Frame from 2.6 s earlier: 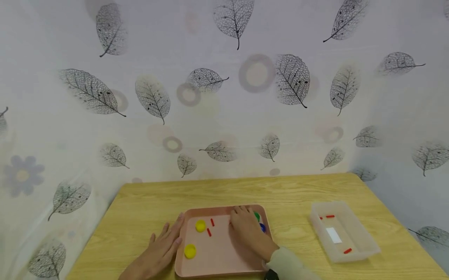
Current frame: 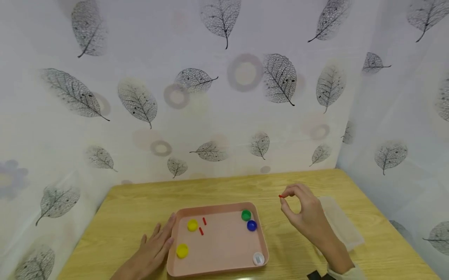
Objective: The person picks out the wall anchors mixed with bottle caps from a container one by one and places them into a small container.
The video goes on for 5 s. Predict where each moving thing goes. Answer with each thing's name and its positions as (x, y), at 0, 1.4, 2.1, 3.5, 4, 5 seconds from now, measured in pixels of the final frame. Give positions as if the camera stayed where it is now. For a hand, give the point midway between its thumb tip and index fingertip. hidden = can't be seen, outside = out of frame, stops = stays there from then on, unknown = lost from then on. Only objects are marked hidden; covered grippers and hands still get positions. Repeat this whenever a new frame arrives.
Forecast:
red wall anchor: (281, 197) (327, 196) hidden hidden hidden hidden
right hand: (283, 199) (331, 193) (313, 193) (243, 213) (225, 220) (206, 230)

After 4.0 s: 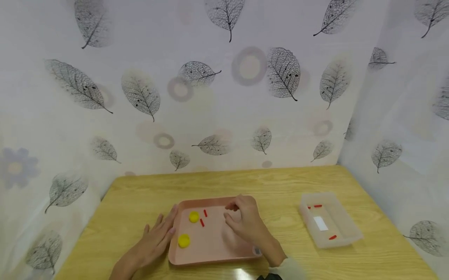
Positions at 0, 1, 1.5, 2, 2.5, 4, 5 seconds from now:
red wall anchor: (202, 222) (202, 222) (202, 222) (202, 224) (201, 225) (214, 219) (239, 214)
right hand: (226, 213) (207, 223) (203, 227) (203, 228) (203, 230) (216, 223) (243, 219)

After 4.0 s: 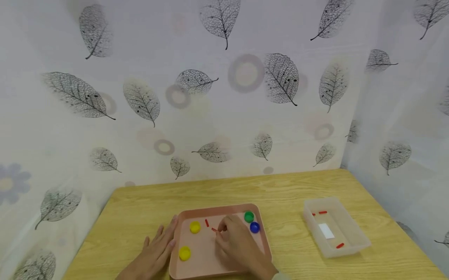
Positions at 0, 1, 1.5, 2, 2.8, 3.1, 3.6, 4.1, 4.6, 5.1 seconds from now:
red wall anchor: (215, 230) (241, 224) (256, 219) (274, 208) (299, 201) (309, 201) (319, 202) (324, 199) (329, 234) (329, 234)
right hand: (218, 234) (245, 229) (259, 223) (278, 213) (303, 206) (312, 205) (322, 206) (326, 204) (326, 203) (315, 204)

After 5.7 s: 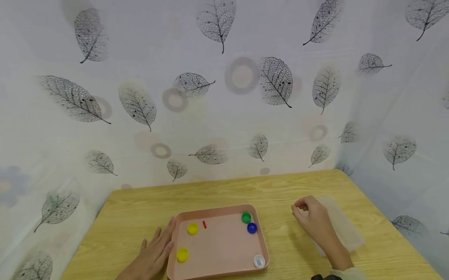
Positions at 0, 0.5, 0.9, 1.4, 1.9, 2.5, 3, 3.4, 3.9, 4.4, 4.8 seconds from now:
right hand: (294, 208) (285, 209) (272, 214) (258, 219) (236, 221) (218, 226) (207, 226) (206, 226) (204, 227) stops

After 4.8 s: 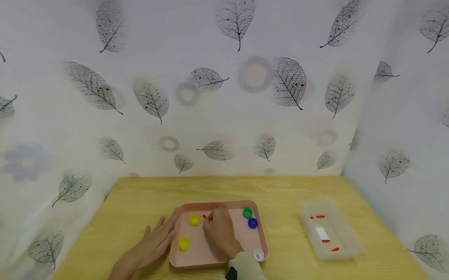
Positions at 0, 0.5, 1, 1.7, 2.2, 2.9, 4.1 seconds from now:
red wall anchor: (206, 217) (206, 217) (209, 219) (221, 215) (237, 214) (270, 213) (310, 205)
right hand: (207, 221) (208, 222) (211, 224) (224, 220) (239, 220) (272, 219) (315, 212)

